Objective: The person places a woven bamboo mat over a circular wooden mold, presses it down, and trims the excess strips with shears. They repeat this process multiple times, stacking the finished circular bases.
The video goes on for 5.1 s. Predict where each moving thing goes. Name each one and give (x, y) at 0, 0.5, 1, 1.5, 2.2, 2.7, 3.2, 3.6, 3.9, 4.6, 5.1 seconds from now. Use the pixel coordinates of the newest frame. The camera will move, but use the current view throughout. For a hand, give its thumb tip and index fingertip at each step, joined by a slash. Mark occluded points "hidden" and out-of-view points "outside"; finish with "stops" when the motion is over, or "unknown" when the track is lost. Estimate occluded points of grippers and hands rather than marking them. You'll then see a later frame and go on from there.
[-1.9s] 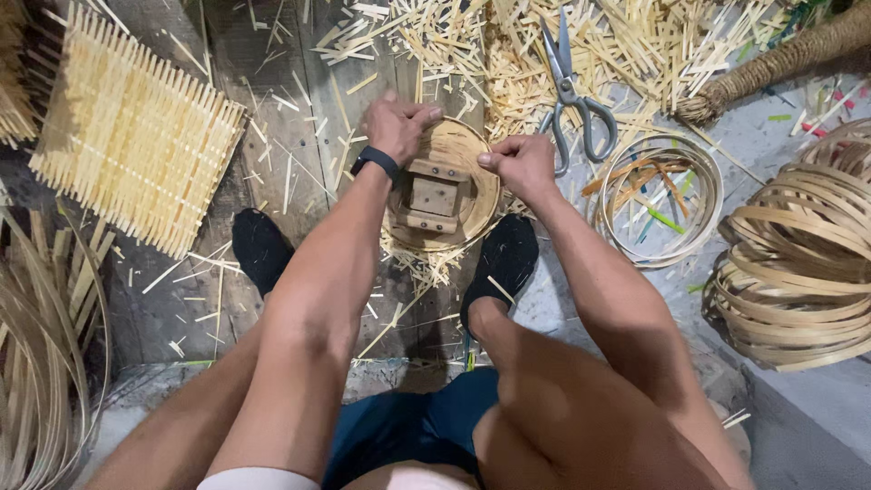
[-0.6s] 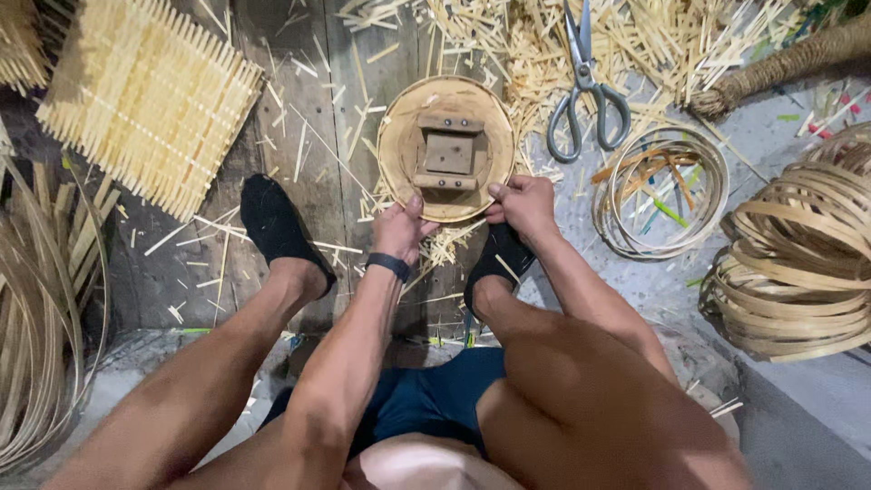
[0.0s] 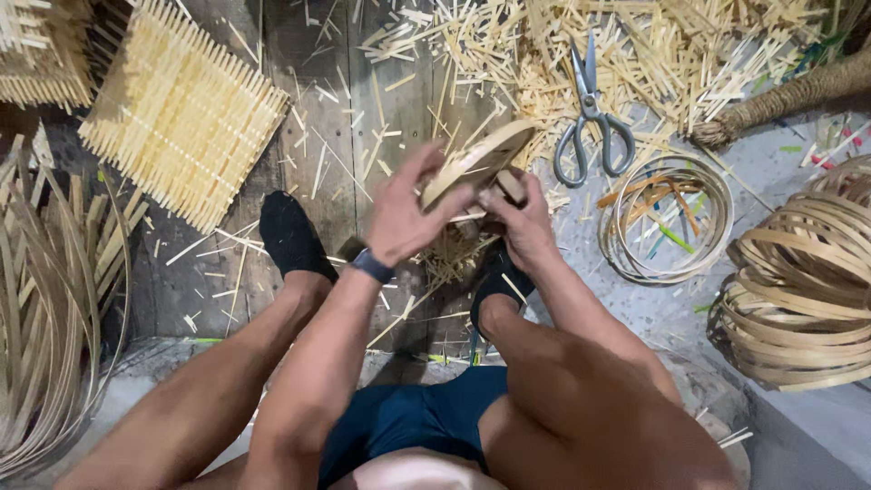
round wooden mold with handle: (487, 169) (479, 195) (573, 175) (569, 170) (549, 164) (461, 159) (436, 141) (436, 141) (436, 141) hidden hidden
round woven bamboo tray: (474, 162) (439, 164) (432, 143) (417, 7) outside outside hidden hidden hidden hidden hidden
woven bamboo mat: (184, 116) (184, 116) (184, 116) (184, 116) (184, 116) (184, 116) (181, 98) (141, 81) (298, 97) (443, 140) (423, 139)
left hand: (463, 193)/(441, 147) (392, 138)/(401, 136) (379, 192)/(374, 171) (358, 109)/(373, 97) outside (415, 137)/(423, 138) (269, 149)/(216, 108) (188, 131)/(183, 118) (301, 170)/(300, 166) (371, 153)/(358, 145) (365, 153)/(344, 134)
right hand: (484, 197)/(499, 171) (503, 212)/(508, 183) (597, 200)/(590, 172) (589, 194)/(590, 158) (573, 188)/(573, 167) (521, 155)/(486, 135) (518, 175)/(507, 179) (531, 178)/(517, 180) (548, 155)/(523, 158) (509, 157)/(514, 146) (623, 213)/(647, 205)

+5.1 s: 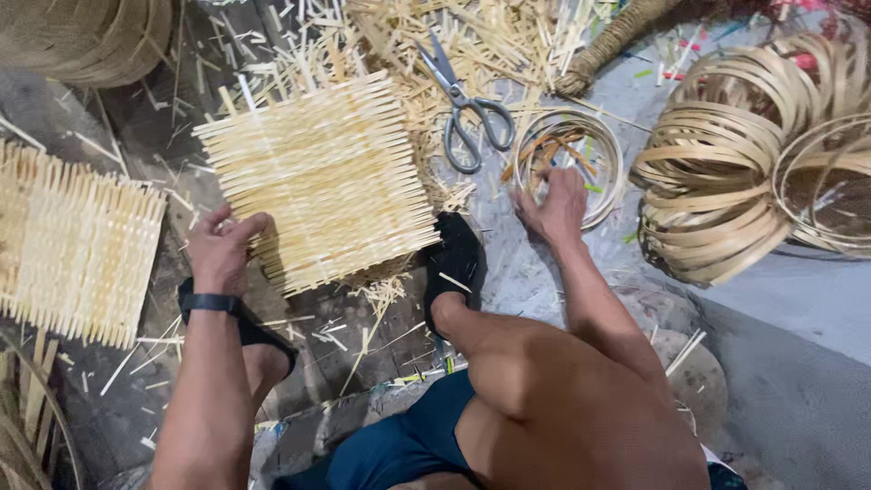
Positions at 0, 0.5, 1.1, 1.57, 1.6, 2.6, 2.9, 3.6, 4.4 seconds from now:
woven bamboo mat: (320, 182) (332, 183) (332, 183) (332, 183) (332, 183) (332, 183) (332, 183) (332, 183) (336, 170)
thin bamboo hoop: (569, 169) (577, 130) (372, 215) (347, 251) (346, 249) (329, 192) (333, 192) (335, 187) (337, 176)
left hand: (262, 218)/(236, 205) (260, 178)/(238, 159) (231, 199)/(266, 211) (234, 188)/(236, 227) (230, 187)/(234, 226) (263, 207)/(254, 200) (268, 205)/(256, 201) (267, 205)/(258, 202) (292, 109)/(289, 101)
right hand: (523, 192)/(539, 179) (586, 229)/(575, 221) (457, 119)/(438, 131) (384, 152)/(406, 185) (383, 150)/(400, 183) (388, 164)/(391, 153) (392, 163)/(394, 152) (399, 158)/(405, 150) (321, 266)/(300, 207)

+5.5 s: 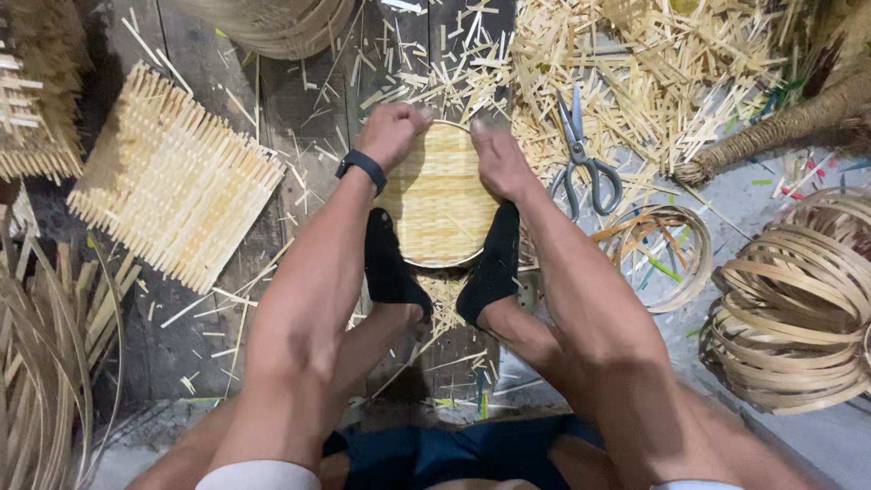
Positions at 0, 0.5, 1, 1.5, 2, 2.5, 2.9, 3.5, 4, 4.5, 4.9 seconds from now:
round wooden mold with handle: hidden hidden hidden hidden (415, 216) (415, 205) (417, 204) (424, 198) (441, 203) (445, 206) (446, 210)
woven bamboo mat: (440, 192) (442, 203) (433, 196) (453, 188) (420, 216) (417, 205) (413, 208) (425, 206) (439, 212) (441, 214) (438, 219)
thin bamboo hoop: (440, 193) (442, 199) (433, 196) (453, 187) (417, 217) (414, 205) (413, 208) (425, 206) (439, 210) stops
gray metal shears: (578, 154) (578, 154) (578, 154) (578, 154) (560, 158) (584, 217) (610, 159) (552, 238) (525, 226) (524, 194) (532, 191)
left hand: (428, 114)/(421, 133) (402, 113)/(390, 90) (374, 162)/(378, 177) (463, 153)/(453, 119) (374, 266)/(386, 248) (426, 221)/(393, 171) (451, 213)/(375, 179) (452, 203)/(377, 160) (472, 211)/(389, 186) (473, 220)/(400, 174) (468, 234)/(410, 168)
right hand: (478, 124)/(475, 148) (406, 111)/(418, 119) (379, 137)/(426, 150) (683, 169)/(719, 113) (552, 209)/(579, 184) (589, 259)/(604, 254) (610, 166)/(612, 171) (540, 260)/(564, 247) (526, 244)/(543, 234) (544, 213)/(558, 199) (537, 207)/(560, 190)

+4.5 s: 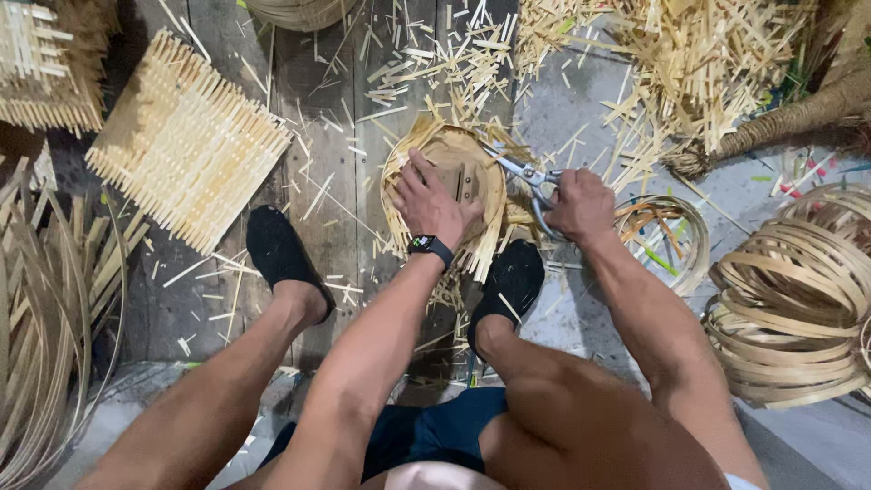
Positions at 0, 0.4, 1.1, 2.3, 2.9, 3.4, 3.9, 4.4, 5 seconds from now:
round wooden mold with handle: (452, 182) (452, 187) (457, 194) (441, 196) (447, 200) (444, 203) (445, 196) (446, 199) (440, 202)
gray metal shears: (532, 176) (540, 173) (517, 162) (540, 179) (523, 169) (513, 165) (500, 160) (509, 166) (521, 171)
left hand: (479, 199)/(408, 147) (473, 212)/(419, 141) (466, 233)/(460, 148) (458, 215)/(414, 168) (456, 232)/(431, 175) (436, 234)/(441, 177) (476, 221)/(442, 177) (469, 229)/(429, 159) (456, 247)/(452, 166)
right hand: (550, 197)/(566, 183) (544, 190)/(569, 175) (534, 186)/(559, 168) (540, 197)/(571, 171) (531, 188)/(561, 171) (529, 186)/(554, 170) (526, 192)/(549, 164) (530, 194)/(548, 166) (541, 185)/(558, 170)

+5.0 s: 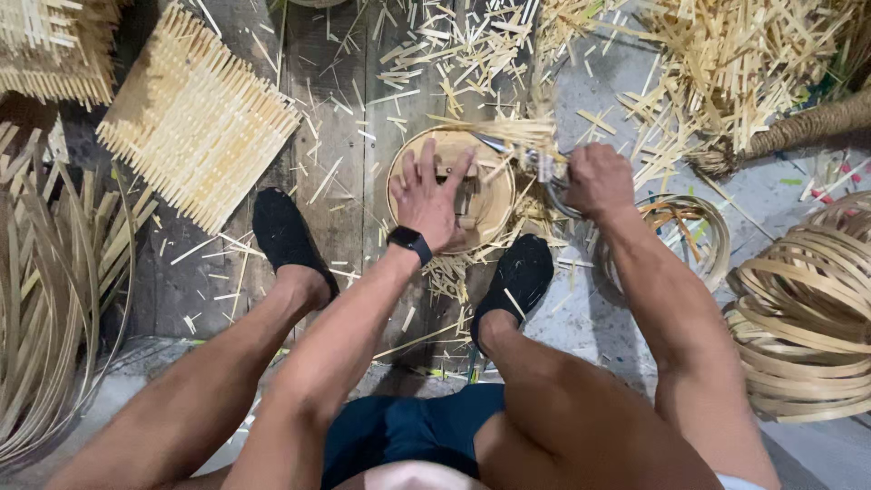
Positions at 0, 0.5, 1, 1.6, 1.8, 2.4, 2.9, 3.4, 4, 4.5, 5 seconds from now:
round wooden mold with handle: (453, 189) (454, 189) (458, 191) (451, 188) (467, 205) (460, 202) (464, 195) (461, 179) (480, 174) (584, 174) (573, 173)
woven bamboo mat: (452, 189) (452, 189) (455, 191) (452, 185) (467, 203) (462, 201) (466, 196) (461, 180) (465, 166) (423, 165) (462, 97)
thin bamboo hoop: (452, 189) (452, 189) (455, 191) (452, 185) (467, 203) (462, 201) (466, 196) (461, 180) (465, 166) (423, 165) (462, 97)
gray metal shears: (539, 161) (540, 165) (586, 153) (602, 159) (600, 148) stops
left hand: (468, 236)/(467, 153) (459, 236)/(487, 167) (452, 241)/(494, 178) (448, 129)/(432, 112) (471, 140)/(464, 151) (412, 178)/(402, 181) (399, 180)/(406, 175) (427, 219)/(432, 217) (430, 171)/(425, 157) (374, 128)/(370, 129) (432, 173)/(449, 155)
right hand: (559, 177)/(578, 161) (560, 179)/(579, 161) (580, 164)/(592, 158) (555, 192)/(573, 171) (518, 186)/(524, 183) (514, 210)/(517, 208) (530, 203)/(520, 205) (501, 212)/(497, 223) (463, 205)/(507, 153) (605, 189)/(599, 166) (595, 191)/(591, 162)

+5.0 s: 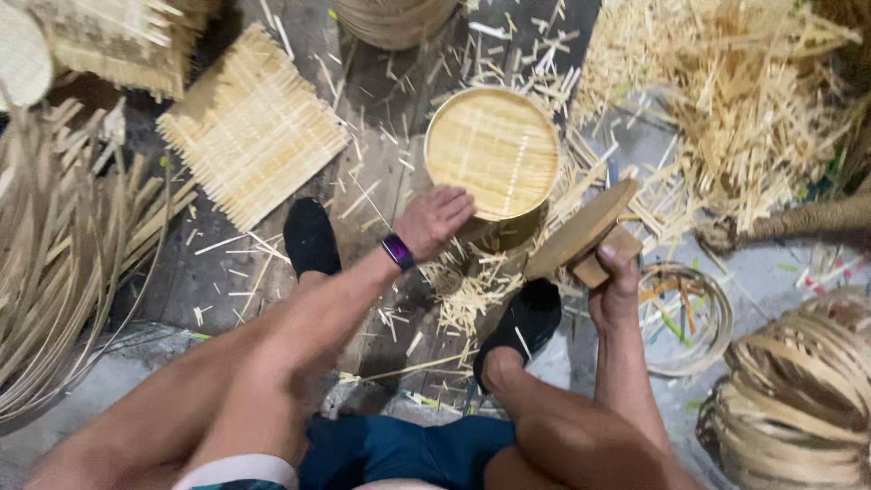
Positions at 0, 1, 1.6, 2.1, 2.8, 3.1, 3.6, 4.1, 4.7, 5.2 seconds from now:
round wooden mold with handle: (587, 234) (555, 223) (500, 195) (499, 207) hidden hidden hidden hidden hidden hidden
woven bamboo mat: (491, 152) outside outside hidden hidden hidden hidden hidden hidden hidden
thin bamboo hoop: (491, 152) outside outside hidden hidden hidden hidden hidden hidden hidden
woven bamboo mat: (253, 128) (253, 128) (253, 128) (248, 116) (437, 185) (482, 199) (484, 192) (483, 187) (475, 198) (470, 199)
left hand: (454, 216)/(472, 202) outside (423, 95)/(421, 47) (295, 182)/(271, 157) (437, 255)/(451, 241) (437, 226)/(421, 189) (422, 190)/(383, 147) (456, 174)/(381, 110) (444, 158)/(397, 119) (416, 148)/(403, 121)
right hand: (606, 252)/(604, 226) (575, 238)/(570, 218) (535, 204)/(513, 193) (553, 238)/(540, 226) (571, 211)/(546, 212) (536, 230)/(542, 225) (536, 232)/(546, 226) (523, 225)/(540, 222) (524, 227)/(535, 227) (525, 229)/(536, 230)

